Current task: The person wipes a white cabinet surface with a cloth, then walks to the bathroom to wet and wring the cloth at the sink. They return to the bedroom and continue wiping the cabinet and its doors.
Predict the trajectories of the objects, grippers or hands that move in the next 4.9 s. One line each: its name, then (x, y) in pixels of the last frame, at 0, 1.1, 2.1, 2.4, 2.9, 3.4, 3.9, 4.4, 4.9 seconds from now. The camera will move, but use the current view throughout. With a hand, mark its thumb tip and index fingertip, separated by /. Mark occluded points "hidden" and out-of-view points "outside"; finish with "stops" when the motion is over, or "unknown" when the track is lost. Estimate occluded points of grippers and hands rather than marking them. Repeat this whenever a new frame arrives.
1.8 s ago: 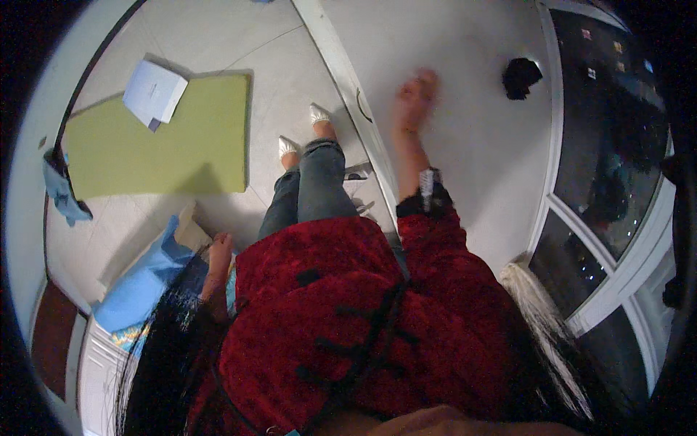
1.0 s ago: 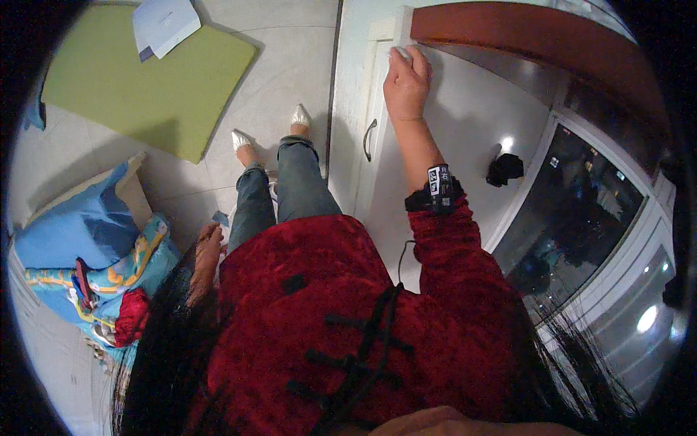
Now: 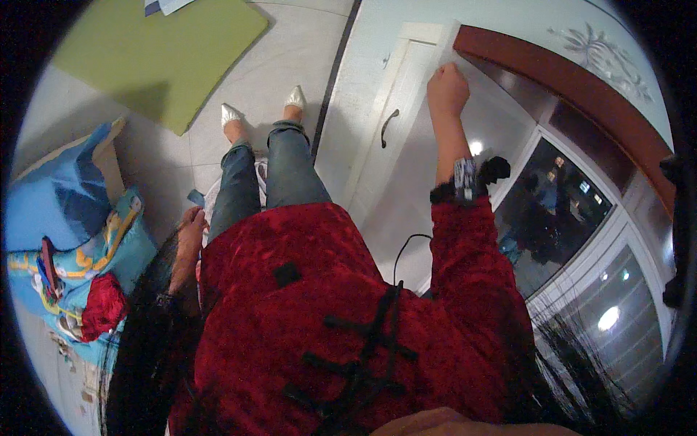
small crumpled white cloth: hidden (366, 74) (378, 108) (400, 61) (362, 139) (378, 117) (373, 110) (367, 122) (362, 161)
left hand: (201, 211)/(202, 207) (378, 74)/(371, 72) (383, 112)/(377, 107) (399, 60)/(393, 58) (372, 135)/(370, 132) (383, 123)/(381, 116) (385, 109)/(383, 106) (376, 115)/(374, 112) (368, 161)/(367, 156)
right hand: (436, 70)/(441, 69) (457, 100)/(472, 93) (460, 102)/(474, 93) (465, 100)/(479, 93) stops

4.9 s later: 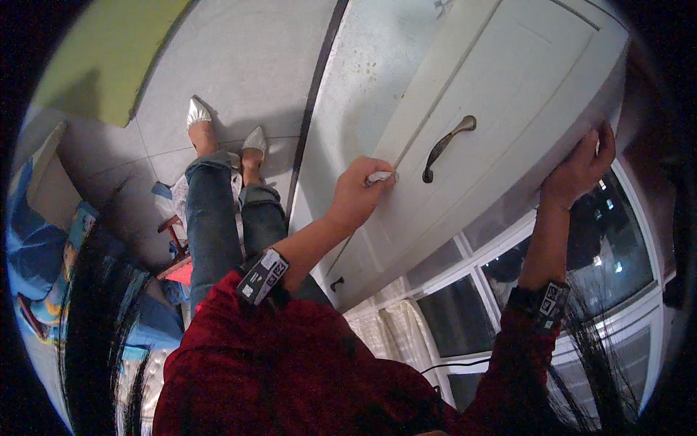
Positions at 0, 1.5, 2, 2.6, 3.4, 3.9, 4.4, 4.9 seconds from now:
small crumpled white cloth: (379, 177) (350, 213) (347, 219) (374, 155) (346, 208) (320, 269) (361, 202) (279, 244)
left hand: (389, 178)/(387, 168) (360, 217)/(352, 212) (360, 215)/(354, 205) (383, 170)/(375, 161) (356, 218)/(352, 214) (325, 262)/(323, 257) (365, 213)/(359, 208) (331, 251)/(328, 238)
right hand: (592, 127)/(604, 121) (531, 175)/(554, 161) (475, 223)/(497, 211) (476, 223)/(495, 215) (485, 211)/(508, 198) unknown

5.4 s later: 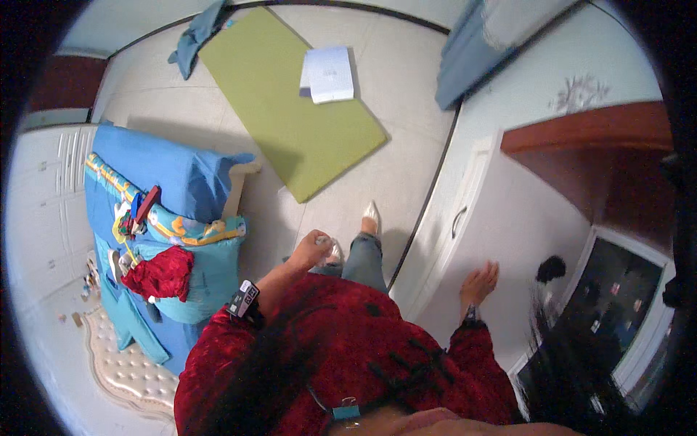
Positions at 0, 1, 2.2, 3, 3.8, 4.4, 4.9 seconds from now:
small crumpled white cloth: (325, 242) (140, 65) (150, 13) hidden hidden hidden hidden
left hand: (332, 243)/(329, 242) (121, 75)/(134, 58) (105, 88)/(107, 88) (100, 86)/(106, 85) (90, 109)/(91, 113) (91, 98)/(93, 99) (87, 111)/(87, 112)
right hand: (478, 270)/(490, 262) (152, 77)/(150, 47) (149, 14)/(152, 15) (150, 26)/(154, 24) (113, 50)/(117, 47) (108, 48)/(110, 46) (93, 60)/(95, 59)

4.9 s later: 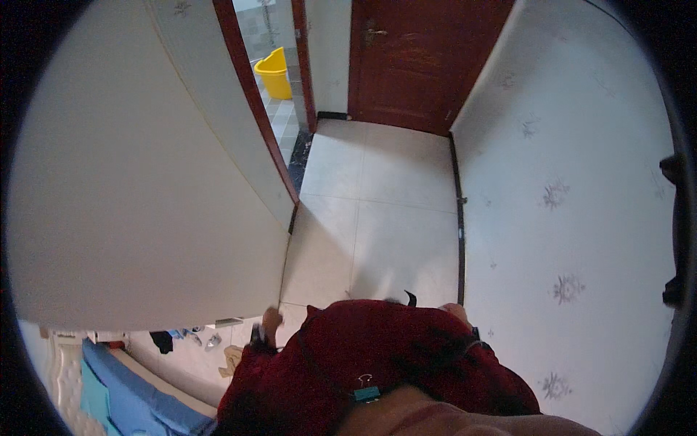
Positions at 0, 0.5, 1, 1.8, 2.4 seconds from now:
small crumpled white cloth: hidden hidden (384, 114) (245, 90) (288, 60)
left hand: (282, 311)/(281, 308) (311, 220)/(309, 221) (306, 187)/(303, 189) (276, 166)/(277, 173) (205, 114)/(204, 118)
right hand: (440, 311)/(441, 313) (457, 208)/(462, 211) (384, 112)/(385, 112) (246, 90)/(246, 89) (286, 60)/(290, 61)

